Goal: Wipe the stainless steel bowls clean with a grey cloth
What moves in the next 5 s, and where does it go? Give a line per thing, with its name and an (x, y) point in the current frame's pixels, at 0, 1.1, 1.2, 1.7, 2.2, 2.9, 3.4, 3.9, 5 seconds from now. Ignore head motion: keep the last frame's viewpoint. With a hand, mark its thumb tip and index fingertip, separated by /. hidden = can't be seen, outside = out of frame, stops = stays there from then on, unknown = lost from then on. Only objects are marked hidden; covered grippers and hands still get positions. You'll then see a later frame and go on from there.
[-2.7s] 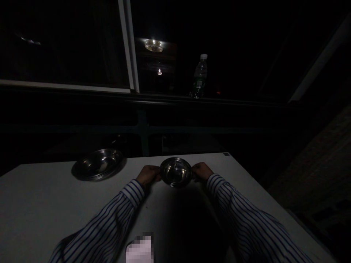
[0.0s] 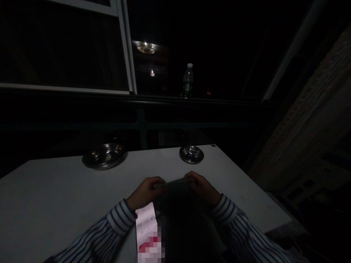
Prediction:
stainless steel bowl with white sticker: (104, 155) (104, 155) (104, 155) (104, 155) (104, 155) (104, 155) (103, 157) (105, 157) (131, 155)
grey cloth: (180, 206) (183, 204) (184, 203) (184, 200) stops
right hand: (187, 185)/(184, 181) (190, 198)/(184, 189) (190, 197)/(184, 187) (165, 189)/(160, 185) (130, 173)/(129, 175) (91, 167)/(95, 167) (92, 164)/(95, 165) (98, 158)/(99, 159) (144, 147)/(145, 146)

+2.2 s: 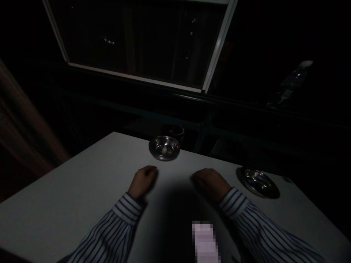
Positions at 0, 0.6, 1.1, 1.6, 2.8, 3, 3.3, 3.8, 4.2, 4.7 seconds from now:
stainless steel bowl with white sticker: (165, 147) (165, 147) (163, 146) (163, 147) (193, 156) (206, 178) (208, 187) (209, 188) (211, 190) (210, 185)
grey cloth: (244, 236) (244, 236) (244, 236) (244, 236) (244, 236) (244, 236) (244, 236) (250, 238) (267, 215) (229, 203)
left hand: (157, 169)/(158, 170) (149, 153)/(151, 152) (148, 147)/(150, 148) (151, 140)/(149, 139) (179, 151)/(175, 146) (197, 176)/(188, 165) (202, 186)/(193, 173) (204, 191)/(201, 184) (204, 188)/(198, 178) (204, 189)/(198, 175)
right hand: (196, 179)/(192, 178) (159, 155)/(160, 155) (161, 153)/(160, 153) (165, 149)/(164, 148) (218, 156)/(217, 154) (233, 179)/(231, 177) (243, 193)/(237, 191) (262, 225)/(260, 222) (281, 208)/(277, 205) (225, 198)/(218, 192)

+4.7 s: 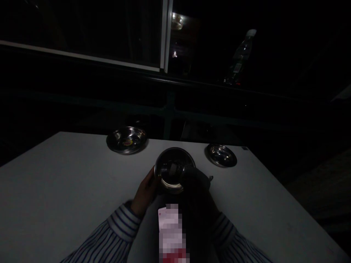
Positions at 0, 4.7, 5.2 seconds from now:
grey cloth: (193, 181) (177, 188) (182, 188)
right hand: (186, 178)/(181, 175) (169, 194)/(166, 185) (175, 192)/(170, 186)

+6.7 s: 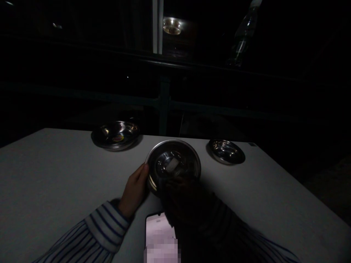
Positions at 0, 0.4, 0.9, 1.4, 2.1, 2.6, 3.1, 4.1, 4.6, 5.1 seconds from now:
grey cloth: (175, 194) (167, 195) (165, 194) (176, 195) (170, 193) (167, 193) (171, 193) (184, 191) (184, 191) (181, 191)
right hand: (165, 196)/(159, 185) (162, 195)/(156, 183) (159, 195)/(153, 179) (167, 197)/(163, 189) (166, 197)/(161, 189) (165, 196)/(160, 187) (166, 198)/(161, 189) (174, 199)/(173, 193) (173, 200)/(171, 192) (174, 198)/(175, 193)

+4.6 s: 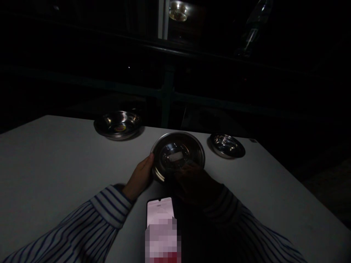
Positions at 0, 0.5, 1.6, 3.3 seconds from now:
grey cloth: (184, 179) (181, 180) (176, 185) (183, 181)

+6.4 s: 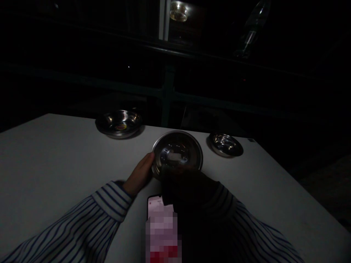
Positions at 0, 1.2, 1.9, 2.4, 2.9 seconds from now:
grey cloth: hidden (168, 183) (183, 180) (179, 181) (170, 183)

